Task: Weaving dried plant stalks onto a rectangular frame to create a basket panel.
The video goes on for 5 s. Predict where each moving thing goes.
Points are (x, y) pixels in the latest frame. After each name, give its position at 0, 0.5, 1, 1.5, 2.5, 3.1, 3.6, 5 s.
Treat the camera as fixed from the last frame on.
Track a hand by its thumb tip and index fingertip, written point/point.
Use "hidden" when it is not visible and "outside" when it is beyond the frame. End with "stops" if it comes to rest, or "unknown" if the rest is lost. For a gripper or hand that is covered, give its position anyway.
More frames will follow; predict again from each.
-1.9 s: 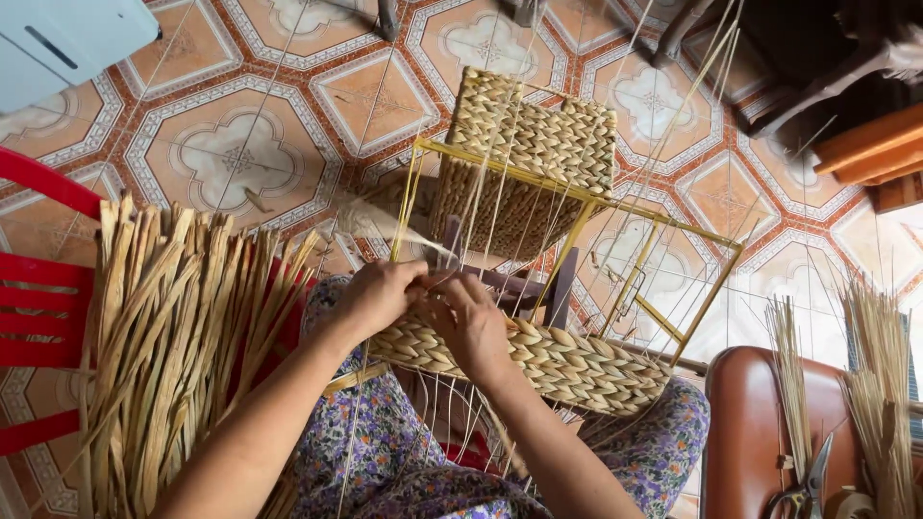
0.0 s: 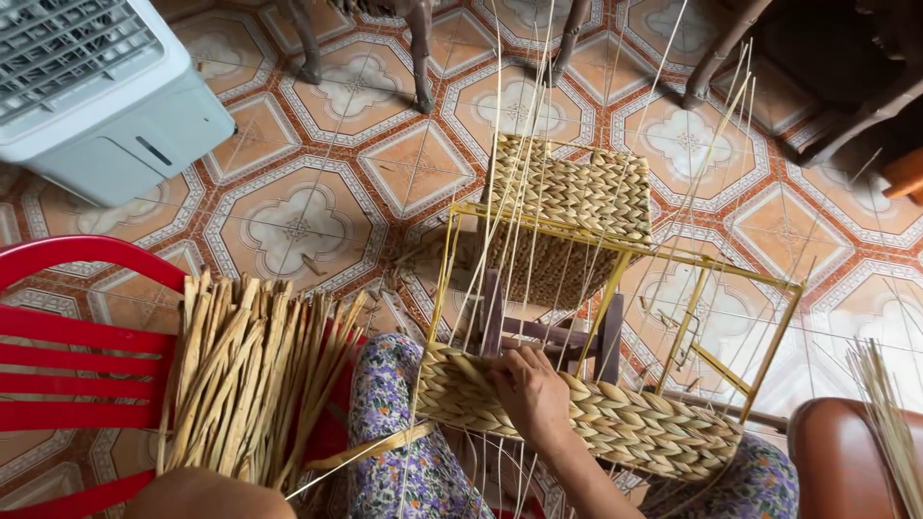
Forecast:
dried plant stalk: hidden hidden (461, 364) (451, 364) (387, 308) (694, 436) (511, 365) (490, 369)
right hand: (493, 374)/(500, 368) (488, 375)/(494, 370) (494, 375)/(504, 374) (492, 396)/(499, 382) (502, 397)/(499, 365) (829, 426)/(795, 395) (538, 384)/(536, 370) (508, 388)/(508, 382)

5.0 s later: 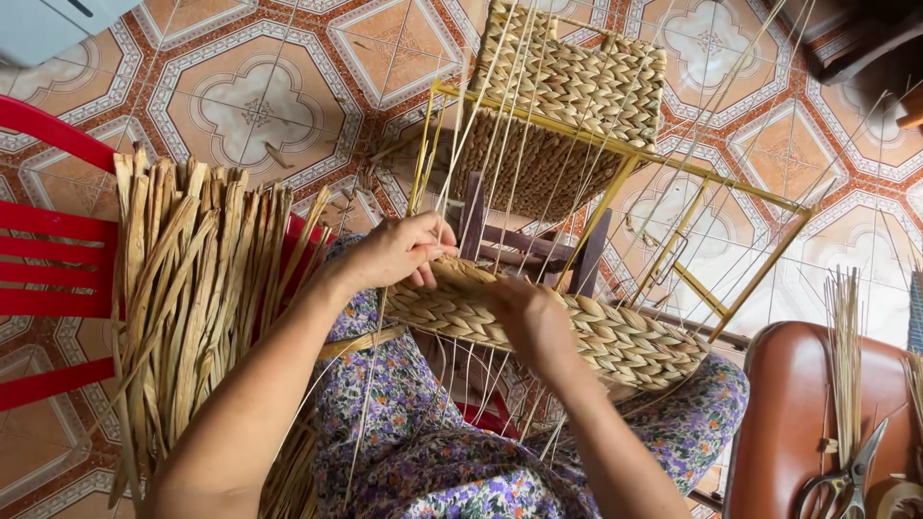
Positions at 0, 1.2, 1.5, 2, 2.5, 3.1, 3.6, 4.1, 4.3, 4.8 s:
dried plant stalk: (469, 274) (484, 340) (483, 326) (428, 168) (624, 256) (644, 326) (671, 353) (684, 364) stops
dried plant stalk: hidden (580, 274) (587, 274) (588, 288) (369, 302) (509, 328) (356, 233) (509, 273) (591, 265) (539, 173)
left hand: (443, 248)/(444, 244) (457, 257)/(465, 254) (440, 233)/(443, 228) (470, 270)/(474, 267) (461, 251)/(461, 250) (470, 253)/(476, 256) (471, 248)/(480, 243) (486, 252)/(489, 248) (490, 266)/(489, 258) (492, 251)/(493, 250)
right hand: (486, 293)/(487, 288) (518, 273)/(525, 265) (503, 286)/(517, 275) (487, 266)/(489, 257) (496, 267)/(491, 248) (531, 282)/(518, 262) (538, 296)/(545, 290) (534, 307)/(523, 300) (544, 264)/(533, 251) (510, 272)/(508, 263)

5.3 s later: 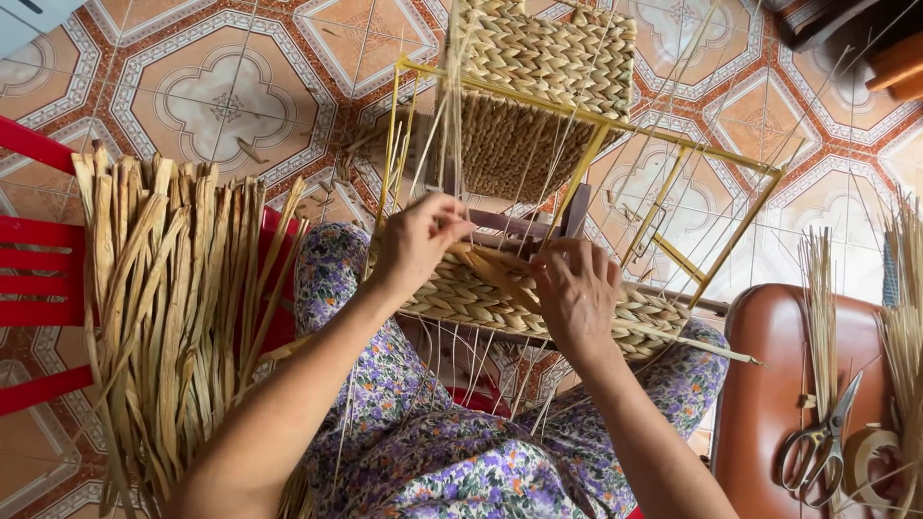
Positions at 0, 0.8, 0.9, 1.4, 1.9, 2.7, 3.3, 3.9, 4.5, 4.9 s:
dried plant stalk: (656, 333) (560, 246) (663, 277) (660, 299) (666, 339) (594, 409) (577, 359) (572, 298) (642, 103) (599, 103)
dried plant stalk: (498, 277) (499, 279) (517, 305) (490, 155) (504, 160) (522, 163) (541, 270) (584, 285) (390, 276) (473, 286)
left hand: (467, 229)/(466, 223) (472, 247)/(479, 239) (475, 244)/(481, 238) (496, 251)/(509, 247) (479, 230)/(482, 221) (510, 245)/(511, 246) (519, 236)/(524, 248) (522, 264)/(527, 219) (522, 259)/(519, 255) (516, 250)/(526, 256)
right hand: (528, 276)/(541, 264) (501, 250)/(516, 222) (527, 233)/(524, 231) (549, 276)/(561, 245) (546, 296)/(534, 270) (519, 260)/(514, 249) (554, 283)/(563, 274) (551, 313)/(555, 310) (532, 244)/(535, 229) (573, 231)/(575, 208)

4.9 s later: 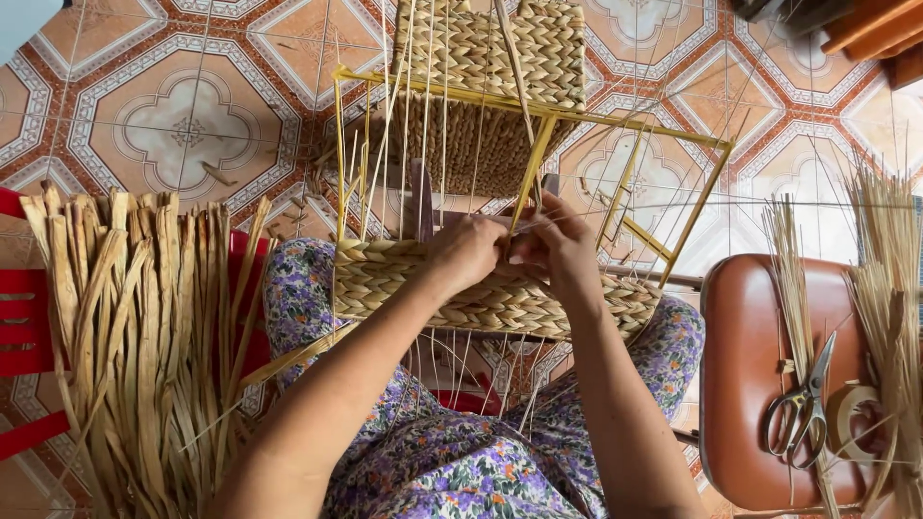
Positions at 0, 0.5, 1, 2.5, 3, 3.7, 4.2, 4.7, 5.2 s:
dried plant stalk: (519, 94) (574, 276) (677, 328) (557, 278) (555, 277) (549, 274) hidden hidden hidden
dried plant stalk: (441, 287) (541, 288) (540, 272) (539, 306) (539, 306) (539, 306) (539, 306) (608, 356) (588, 341)
long dried plant stalk: hidden hidden hidden hidden (214, 285) (18, 313) (503, 317) (848, 459) (736, 362)
left hand: (486, 246)/(497, 251) (488, 250)/(495, 238) (505, 260)/(521, 253) (256, 242)/(260, 229) (221, 286)/(226, 278) outside (500, 320)/(497, 318) (508, 266)/(507, 253) (517, 264)/(511, 260)
right hand: (537, 222)/(536, 198) (626, 282)/(604, 280) (559, 272)/(557, 250) (584, 293)/(588, 278) (593, 295)/(593, 283) (595, 289)/(598, 274) (635, 310)/(621, 279) (881, 393)/(879, 373) (553, 273)/(552, 262)

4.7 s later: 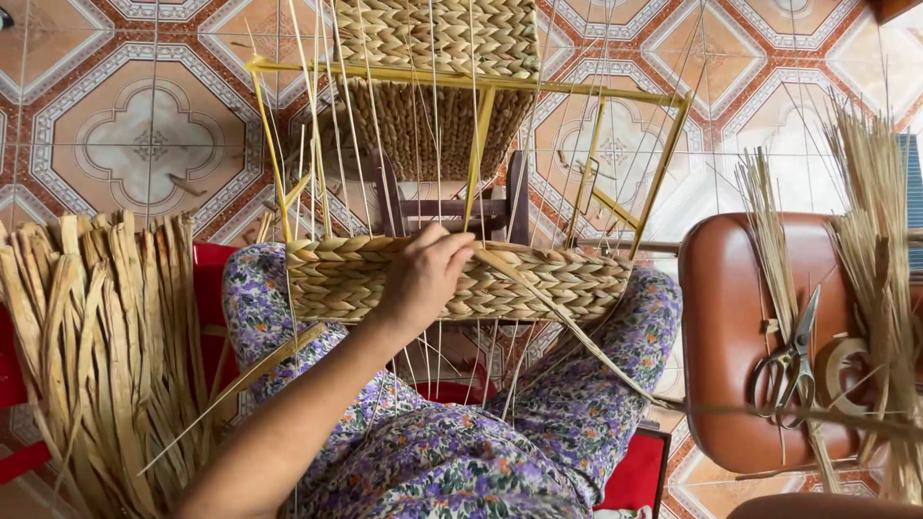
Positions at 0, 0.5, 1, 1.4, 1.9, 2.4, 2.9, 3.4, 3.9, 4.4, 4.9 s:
dried plant stalk: (577, 332) (556, 318) (465, 131) (422, 113) (439, 106) (639, 282) (620, 254) (646, 322) (548, 292) (566, 313) (608, 275)
long dried plant stalk: (808, 415) (704, 327) (703, 300) (691, 299) (676, 348) (580, 372) (638, 341) (675, 157) (682, 266) (717, 307) (714, 294)
left hand: (471, 250)/(469, 237) (481, 248)/(473, 244) (481, 248)/(479, 233) (493, 246)/(497, 234) (489, 235)/(490, 233) (508, 236)/(516, 235) (506, 248)/(515, 220) (513, 245)/(515, 219) (522, 244)/(522, 246) (531, 226)/(526, 245) (534, 254)/(536, 221)
right hand: (837, 345)/(834, 325) (516, 253)/(515, 242) (490, 249)/(499, 236) (530, 274)/(534, 266) (522, 226)/(524, 229) (564, 255)/(575, 253) (536, 279)/(541, 260) (538, 252)/(538, 227) (584, 249)/(557, 245) (554, 260)/(560, 249) (560, 284)/(566, 275)

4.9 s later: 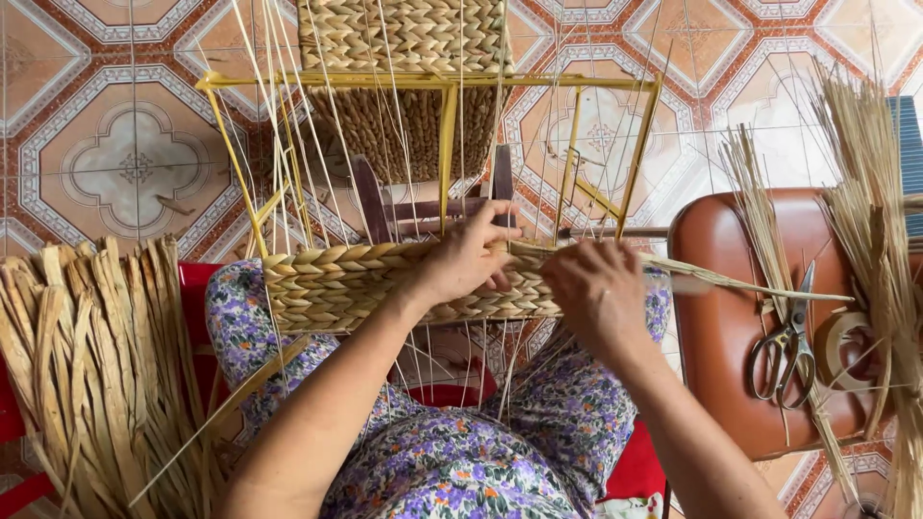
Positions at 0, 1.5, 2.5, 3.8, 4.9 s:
dried plant stalk: (591, 262) (612, 238) (593, 297) (643, 218) (602, 248)
long dried plant stalk: (699, 274) (716, 325) (717, 210) (729, 311) (717, 350)
left hand: (515, 247)/(515, 213) (527, 243)/(528, 207) (538, 227)/(547, 232) (559, 234)/(557, 230) (577, 231)/(576, 232)
right hand: (543, 275)/(550, 264) (576, 272)/(584, 262) (607, 233)/(605, 209) (591, 234)/(588, 224) (609, 229)/(627, 218)

